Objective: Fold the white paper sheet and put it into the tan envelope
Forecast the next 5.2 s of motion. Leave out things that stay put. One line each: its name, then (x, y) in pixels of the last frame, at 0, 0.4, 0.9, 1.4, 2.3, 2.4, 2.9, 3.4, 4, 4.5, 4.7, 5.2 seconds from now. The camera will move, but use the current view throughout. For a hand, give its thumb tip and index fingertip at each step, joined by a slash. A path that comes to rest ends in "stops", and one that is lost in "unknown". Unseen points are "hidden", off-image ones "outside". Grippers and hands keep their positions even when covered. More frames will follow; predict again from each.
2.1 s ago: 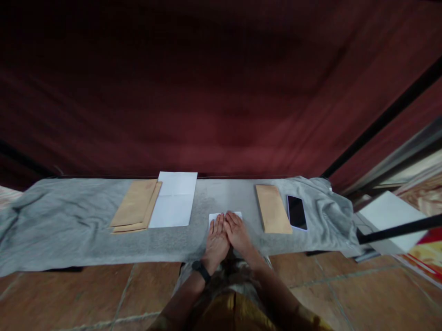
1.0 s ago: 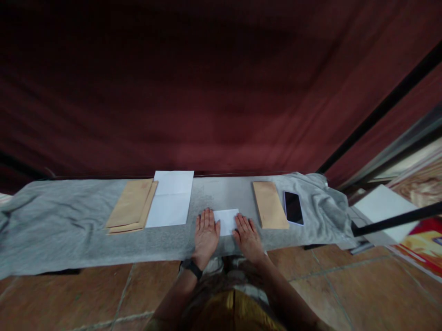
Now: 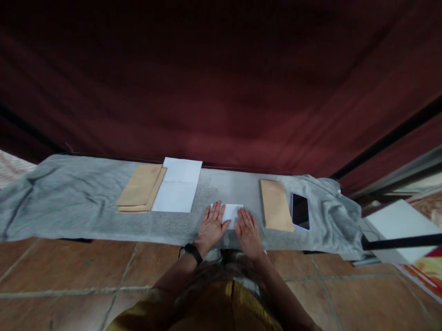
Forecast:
left hand: (227, 222)/(224, 207) (228, 222)/(225, 207) (228, 222)/(224, 207) (228, 223)/(225, 207) (220, 222)/(216, 206) (218, 221)/(214, 205) (216, 229)/(223, 221) (215, 217)/(219, 216) (213, 204)/(214, 198) (225, 217)/(226, 206) (226, 221)/(229, 208) (219, 220)/(217, 205)
right hand: (237, 225)/(236, 212) (233, 222)/(232, 210) (240, 220)/(241, 207) (240, 220)/(242, 207) (240, 221)/(241, 209) (241, 221)/(242, 209) (241, 221)/(242, 209) (242, 221)/(241, 210) (238, 218)/(237, 224) (239, 219)/(242, 216) (230, 219)/(229, 208) (232, 221)/(235, 208)

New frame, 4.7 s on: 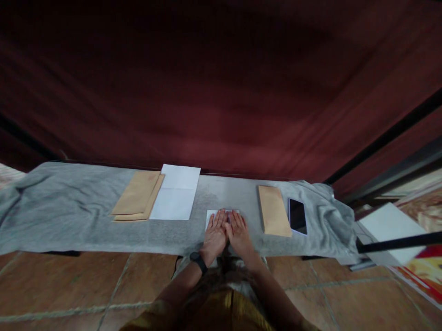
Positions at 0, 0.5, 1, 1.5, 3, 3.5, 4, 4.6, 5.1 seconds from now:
folded white paper sheet: (223, 222) (224, 222) (224, 223) (223, 223) (224, 223) (223, 224) (223, 223) (224, 210) (228, 224)
left hand: (226, 228)/(229, 215) (219, 227)/(217, 212) (216, 227)/(211, 212) (216, 227)/(211, 212) (241, 238)/(243, 223) (240, 257)/(240, 242) (239, 265)/(241, 243) (234, 257)/(238, 238) (232, 250)/(231, 229)
right hand: (230, 226)/(229, 215) (232, 227)/(235, 215) (237, 228)/(240, 215) (232, 237)/(233, 223) (247, 251)/(238, 239) (241, 239)/(235, 227) (237, 224)/(234, 214) (243, 207)/(238, 207) (242, 237)/(235, 236)

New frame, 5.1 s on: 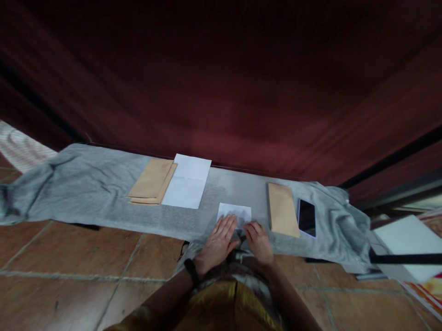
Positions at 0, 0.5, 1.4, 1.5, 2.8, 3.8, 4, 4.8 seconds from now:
left hand: (237, 242)/(238, 222) (235, 227)/(237, 212) (227, 219)/(224, 205) (226, 219)/(223, 206) (225, 218)/(223, 205) (238, 220)/(236, 207) (233, 219)/(230, 205) (225, 218)/(223, 205)
right hand: (247, 231)/(240, 229) (240, 225)/(238, 213) (244, 222)/(248, 210) (245, 222)/(249, 210) (246, 224)/(248, 212) (245, 224)/(248, 212) (245, 224)/(248, 212) (231, 222)/(232, 211)

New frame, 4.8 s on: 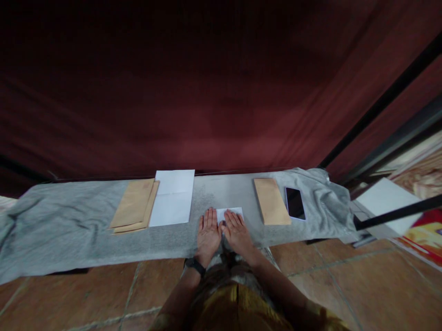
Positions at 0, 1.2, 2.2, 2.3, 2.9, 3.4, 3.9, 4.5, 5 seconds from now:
left hand: (218, 224)/(214, 212) (221, 224)/(214, 211) (241, 234)/(236, 217) (239, 234)/(234, 217) (226, 229)/(218, 214) (227, 229)/(217, 214) (226, 228)/(218, 214) (236, 225)/(232, 211) (225, 221)/(217, 209)
right hand: (224, 227)/(224, 215) (242, 222)/(241, 211) (243, 222)/(242, 211) (243, 222)/(242, 211) (242, 222)/(242, 210) (243, 221)/(242, 210) (243, 221)/(242, 210) (232, 228)/(229, 214) (239, 219)/(240, 208)

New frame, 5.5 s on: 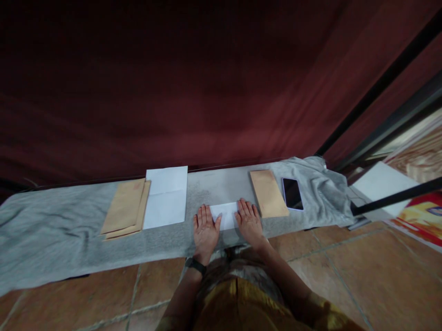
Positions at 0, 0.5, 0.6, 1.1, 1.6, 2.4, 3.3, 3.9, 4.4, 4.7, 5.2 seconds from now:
left hand: (219, 218)/(208, 206) (219, 218)/(208, 207) (219, 218)/(207, 207) (248, 223)/(248, 211) (245, 215)/(243, 202) (225, 208)/(226, 208) (232, 227)/(235, 224) (231, 219)/(225, 206) (221, 219)/(214, 206) stops
right hand: (238, 215)/(239, 202) (238, 230)/(236, 217) (240, 231)/(237, 218) (241, 235)/(236, 224) (244, 236)/(237, 228) (245, 237)/(238, 228) (243, 231)/(236, 221) (241, 231)/(235, 221) (237, 224)/(233, 212) (229, 220)/(229, 207) (235, 219)/(237, 205)

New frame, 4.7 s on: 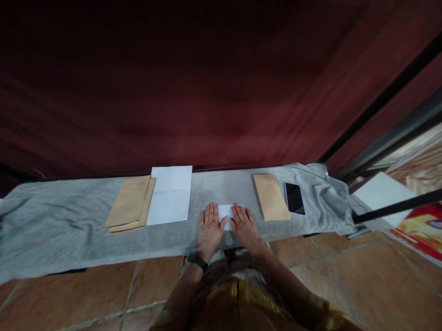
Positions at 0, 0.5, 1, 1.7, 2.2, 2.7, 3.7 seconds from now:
left hand: (224, 219)/(217, 206) (224, 219)/(216, 206) (223, 218)/(213, 206) (222, 218)/(211, 206) (216, 217)/(212, 210) (217, 212)/(215, 216) (203, 218)/(201, 211)
right hand: (231, 221)/(232, 208) (237, 220)/(240, 206) (240, 223)/(243, 208) (244, 232)/(242, 219) (245, 236)/(242, 223) (247, 235)/(243, 221) (239, 218)/(242, 215)

